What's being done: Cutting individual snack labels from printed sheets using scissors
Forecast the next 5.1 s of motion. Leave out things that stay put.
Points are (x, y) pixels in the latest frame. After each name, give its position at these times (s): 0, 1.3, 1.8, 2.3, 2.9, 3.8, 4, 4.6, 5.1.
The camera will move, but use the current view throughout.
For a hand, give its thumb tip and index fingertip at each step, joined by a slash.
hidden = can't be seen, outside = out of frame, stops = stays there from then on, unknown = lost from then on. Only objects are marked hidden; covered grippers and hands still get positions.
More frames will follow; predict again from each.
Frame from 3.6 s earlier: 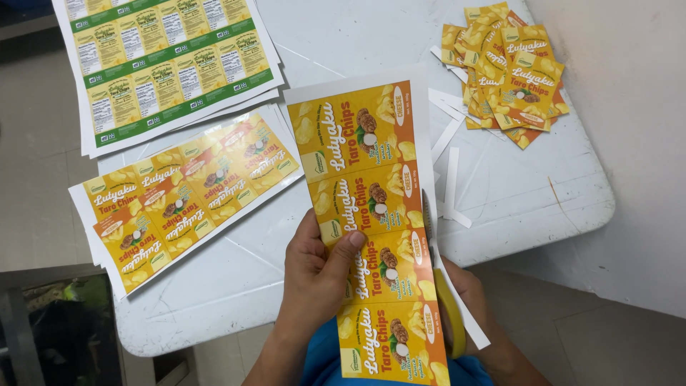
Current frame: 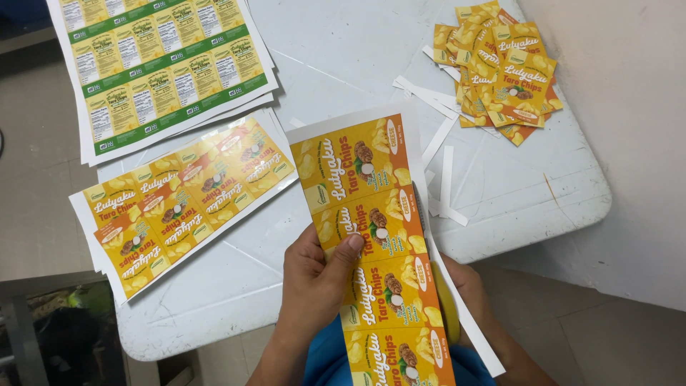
strip of four yellow taro chips labels: (375, 263) (385, 276) (384, 277) (383, 276) (388, 290) stops
yellow-handled scissors: (437, 268) (435, 253) (437, 255) (437, 258) (437, 256) (435, 254) (434, 254) (439, 253) (437, 248)
long white paper offcut: (437, 257) (443, 263) (445, 266) (446, 264) (462, 275) (457, 276) (455, 276) (467, 280) (464, 277)
left hand: (359, 238)/(360, 224) (355, 226)/(362, 219) (357, 226)/(362, 216) (355, 223)/(361, 213) (361, 238)/(364, 232) (361, 238)/(365, 230) (360, 238)/(364, 229) (364, 243)/(370, 234) (363, 243)/(370, 235)
right hand: (414, 276)/(404, 257) (411, 274)/(401, 252) (413, 272)/(403, 248) (412, 282)/(402, 257) (412, 271)/(402, 244) (415, 264)/(404, 241) (415, 266)/(404, 241) (418, 252)/(408, 232) (430, 240)/(406, 239)

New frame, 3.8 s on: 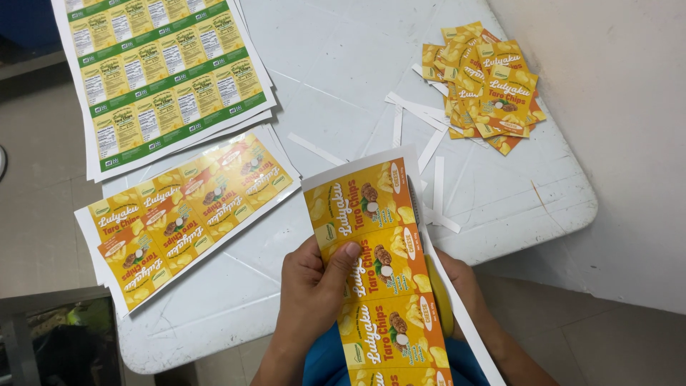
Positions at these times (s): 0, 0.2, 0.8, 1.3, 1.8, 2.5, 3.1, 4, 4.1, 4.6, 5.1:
strip of four yellow taro chips labels: (383, 297) (382, 297) (386, 302) (385, 301) (387, 302) (337, 226) (344, 256) (391, 284) (405, 287) (335, 176) (279, 173)
yellow-handled scissors: (431, 263) (430, 263) (435, 262) (434, 257) (433, 245) (405, 178) (423, 237) (531, 192) (537, 189) (491, 206) (452, 262)
long white paper offcut: (439, 272) (439, 272) (450, 276) (448, 276) (452, 273) (454, 182) stops
left hand: (356, 247)/(361, 239) (356, 246)/(360, 238) (360, 251)/(366, 243) (359, 251)/(366, 244) (361, 252)/(367, 243) (309, 189)/(315, 184) (309, 209)/(315, 195) (342, 257)/(365, 241) (380, 318)/(392, 253) (371, 225)/(374, 219) (321, 192)/(323, 189)
right hand: (412, 273)/(401, 251) (411, 275)/(401, 251) (414, 262)/(404, 242) (426, 250)/(403, 249) (437, 234)/(406, 251) (439, 148)/(374, 186) (424, 261)/(398, 227) (484, 214)/(493, 179) (497, 204)/(504, 177) (444, 216)/(468, 197) (470, 290)/(419, 247)

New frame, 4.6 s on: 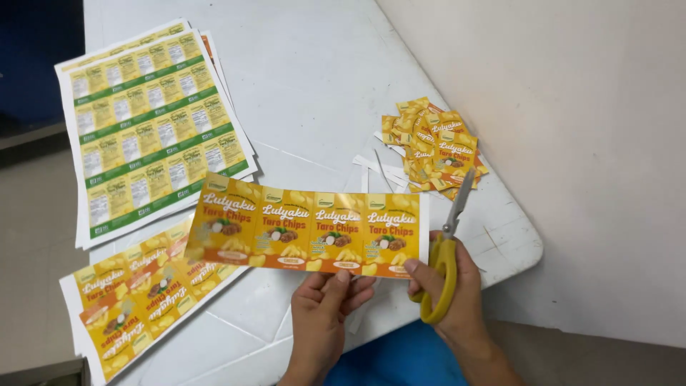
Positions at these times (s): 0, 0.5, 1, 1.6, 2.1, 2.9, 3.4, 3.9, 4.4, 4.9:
strip of four yellow taro chips labels: (311, 231) (261, 230) (250, 257) (262, 260) (255, 264) (256, 265) (256, 264) (255, 266) (256, 266) (257, 274)
yellow-handled scissors: (446, 249) (415, 301) (391, 298) stops
left hand: (345, 272)/(349, 267) (299, 245)/(301, 243) (301, 253)/(305, 251) (304, 261)/(310, 256) (304, 260)/(311, 261) (303, 262)/(303, 255) (305, 263)/(308, 260) (303, 264)/(303, 256) (304, 264)/(301, 260) (307, 271)/(307, 263)
right hand: (407, 260)/(427, 242) (428, 324)/(389, 290) (393, 322)/(367, 287) (394, 318)/(369, 287) (395, 319)/(368, 288) (391, 318)/(369, 290) (391, 319)/(371, 292) (390, 322)/(372, 292) (392, 322)/(371, 293) (387, 314)/(370, 290)

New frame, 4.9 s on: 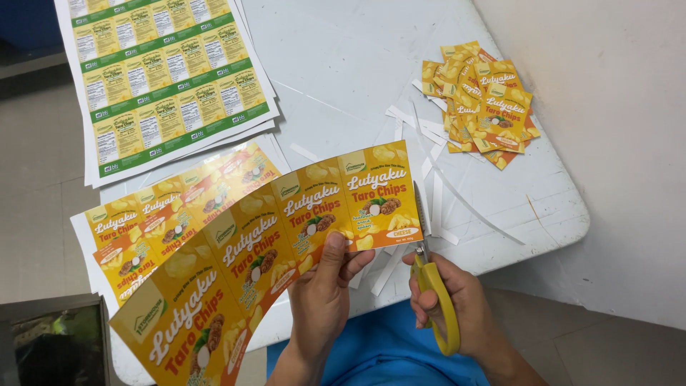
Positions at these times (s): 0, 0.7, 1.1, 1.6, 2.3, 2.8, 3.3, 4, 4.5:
strip of four yellow taro chips labels: (281, 236) (286, 243) (286, 245) (287, 249) (291, 253) (281, 247) (292, 306) (346, 131) (368, 93)
yellow-handled scissors: (428, 270) (429, 265) (429, 264) (429, 259) (427, 253) (423, 264) (451, 295) (482, 273) (464, 207)
left hand: (336, 237)/(335, 227) (337, 244)/(334, 232) (338, 246)/(329, 230) (339, 249)/(327, 234) (339, 255)/(332, 241) (325, 256)/(324, 250) (335, 323)/(330, 295) (359, 160)/(370, 165) (380, 117)/(388, 125)
right hand: (424, 292)/(401, 261) (429, 291)/(400, 263) (422, 290)/(411, 283) (428, 287)/(409, 284) (424, 277)/(405, 272) (426, 260)/(416, 292) (416, 320)/(423, 284) (505, 307)/(441, 279) (469, 212)/(433, 199)

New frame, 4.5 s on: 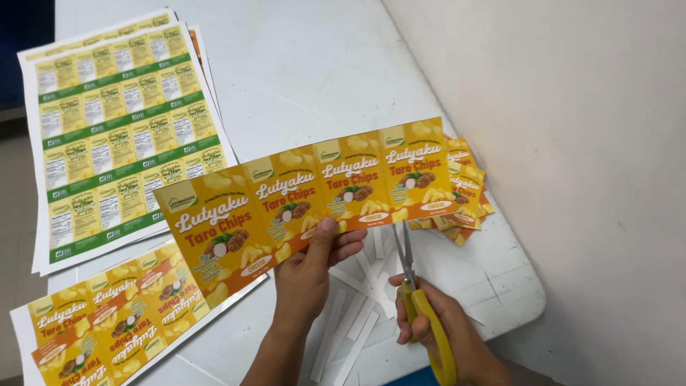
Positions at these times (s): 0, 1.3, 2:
strip of four yellow taro chips labels: (319, 193) (335, 205) (345, 191)
yellow-handled scissors: (416, 298) (407, 276) (457, 273)
left hand: (330, 218)/(341, 219) (340, 228)/(349, 227) (328, 234)/(340, 227)
right hand: (417, 310)/(390, 283) (409, 292)/(380, 265) (452, 291)/(436, 253)

